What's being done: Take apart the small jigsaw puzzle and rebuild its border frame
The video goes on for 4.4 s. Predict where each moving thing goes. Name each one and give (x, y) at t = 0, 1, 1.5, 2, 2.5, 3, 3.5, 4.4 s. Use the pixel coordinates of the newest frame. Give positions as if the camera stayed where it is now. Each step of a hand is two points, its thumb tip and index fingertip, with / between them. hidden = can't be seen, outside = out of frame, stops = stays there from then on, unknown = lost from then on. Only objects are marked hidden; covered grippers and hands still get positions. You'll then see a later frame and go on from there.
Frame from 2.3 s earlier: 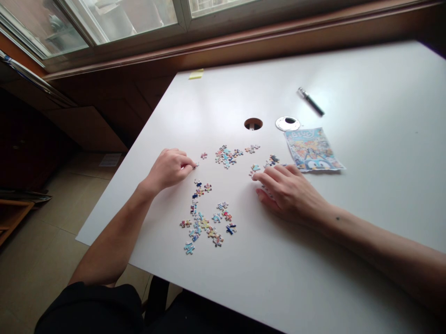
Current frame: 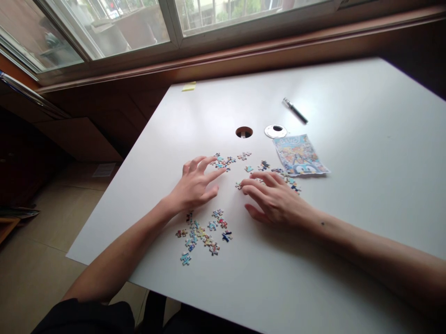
left hand: (217, 187)/(226, 172) (210, 184)/(219, 169) (216, 187)/(226, 174) (219, 196)/(227, 193) (208, 172)/(211, 170) (224, 173)/(231, 167) (230, 170)/(240, 167) (208, 202)/(208, 171)
right hand: (249, 204)/(246, 197) (251, 198)/(249, 191) (250, 199)/(248, 193) (250, 203)/(246, 195) (251, 198)/(249, 190) (251, 198)/(248, 189) (251, 198)/(250, 190) (259, 186)/(261, 182)

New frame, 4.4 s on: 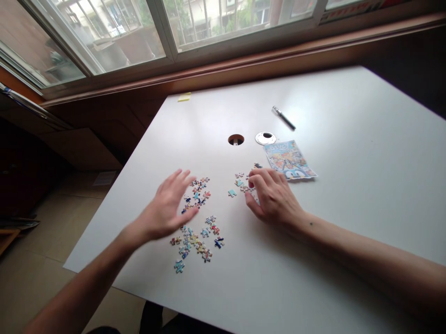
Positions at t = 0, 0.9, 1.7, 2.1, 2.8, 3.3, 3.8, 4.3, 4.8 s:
pile of colorful puzzle pieces: (197, 228) (186, 202) (188, 194) (190, 196) (190, 197) (192, 195) (191, 194) (192, 194) (190, 189)
left hand: (199, 210)/(199, 180) (193, 250)/(192, 213) (180, 224)/(166, 190) (189, 219)/(182, 181) (188, 216)/(189, 185) (189, 209)/(184, 176) (170, 194)/(171, 174) (182, 196)/(184, 169) (212, 203)/(212, 179)
right hand: (249, 192)/(250, 188) (242, 201)/(233, 190) (242, 201)/(234, 186) (242, 201)/(235, 187) (242, 201)/(235, 187) (242, 201)/(234, 187) (242, 201)/(234, 186) (242, 200)/(235, 186) (245, 194)/(245, 187)

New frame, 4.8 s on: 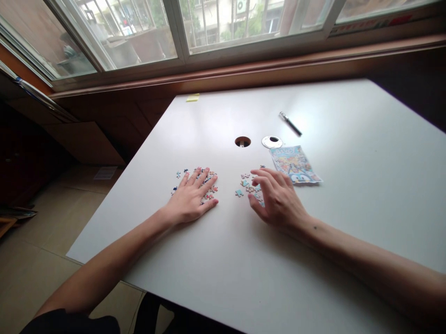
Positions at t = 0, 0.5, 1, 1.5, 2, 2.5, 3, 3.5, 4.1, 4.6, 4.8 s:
pile of colorful puzzle pieces: (197, 186) (184, 188) stops
pile of puzzle edge pieces: (252, 186) (252, 186) (252, 186) (274, 187) (270, 189) (260, 182) stops
light blue puzzle piece: hidden hidden hidden hidden hidden hidden hidden (255, 199) (259, 212) (254, 212) hidden
left hand: (218, 201)/(218, 177) (220, 199)/(229, 182) (249, 210)/(252, 185) (281, 212)/(284, 184) (276, 213)/(279, 185) (243, 208)/(254, 201) (243, 215)/(262, 214) (239, 198)/(228, 205) (251, 226)/(259, 217) (251, 231)/(256, 229) (252, 238)/(261, 228)
right hand: (252, 194)/(252, 186) (295, 192)/(286, 176) (307, 193)/(297, 183) (303, 187)/(296, 179) (305, 187)/(297, 179) (301, 211)/(293, 199) (299, 216)/(289, 210) (289, 229)/(273, 212) (293, 220)/(282, 207) (292, 221)/(282, 210) (294, 221)/(283, 211)

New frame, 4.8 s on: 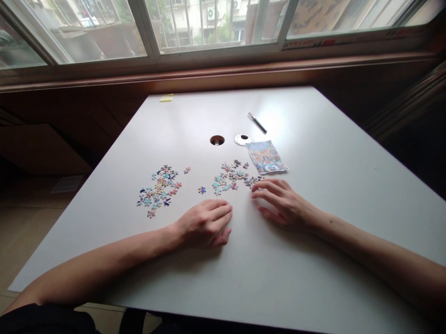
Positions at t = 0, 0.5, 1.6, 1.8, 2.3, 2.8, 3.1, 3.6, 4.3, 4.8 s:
light blue puzzle piece: hidden (219, 192) (219, 192) (219, 192) (226, 192) (227, 193) (227, 193) (227, 193) (225, 199) (225, 199)
left hand: (228, 229)/(236, 219) (224, 222)/(223, 223) (222, 217)/(225, 220) (221, 214)/(224, 217) (223, 213)/(228, 205) (220, 211)/(226, 209) (220, 210)/(223, 209) (218, 209)/(215, 206) (215, 198)/(216, 198) (218, 199)/(218, 199)
right hand: (264, 209)/(255, 201) (240, 201)/(228, 190) (245, 198)/(240, 197) (255, 183)/(251, 184) (264, 174)/(260, 169) (247, 184)/(241, 180) (244, 178)/(242, 174) (238, 197)/(234, 193) (240, 205)/(229, 201) (240, 205)/(228, 201)

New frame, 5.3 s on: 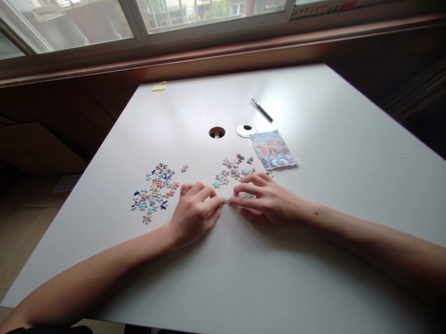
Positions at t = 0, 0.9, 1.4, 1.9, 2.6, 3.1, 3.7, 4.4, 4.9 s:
left hand: (220, 202)/(223, 205) (219, 210)/(229, 203) (210, 204)/(218, 202) (213, 206)/(222, 205) (215, 206)/(220, 208) (220, 208)/(230, 207) stops
right hand: (245, 205)/(231, 204) (245, 207)/(229, 204) (256, 196)/(251, 193) (252, 198)/(254, 197) (248, 200)/(251, 199) (243, 201)/(245, 200) (243, 202)/(240, 199) (245, 206)/(233, 204) (242, 201)/(238, 198)

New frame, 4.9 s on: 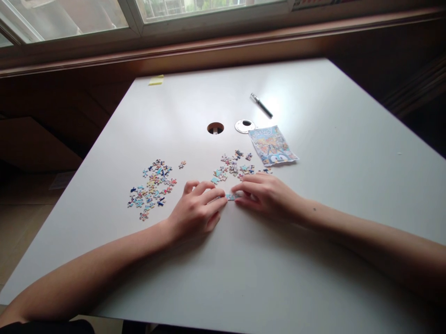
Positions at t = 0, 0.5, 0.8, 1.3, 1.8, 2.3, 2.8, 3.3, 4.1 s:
light blue puzzle piece: (234, 196) (236, 195) (238, 189) (232, 210) (232, 208) (232, 203) (233, 201) (244, 188) (243, 192)
left hand: (219, 206)/(228, 203) (221, 206)/(228, 203) (219, 204)/(229, 200) (227, 213)/(232, 214) (231, 215)/(239, 204) (228, 208)/(239, 199) (228, 207)/(242, 198) (222, 206)/(232, 198) (223, 217)/(235, 207)
right hand: (240, 197)/(236, 194) (241, 197)/(238, 198) (243, 189)/(241, 188) (236, 216)/(238, 215) (237, 209)/(245, 200) (237, 210)/(238, 198) (238, 210)/(239, 203) (251, 193)/(250, 189) (246, 195)/(244, 190)

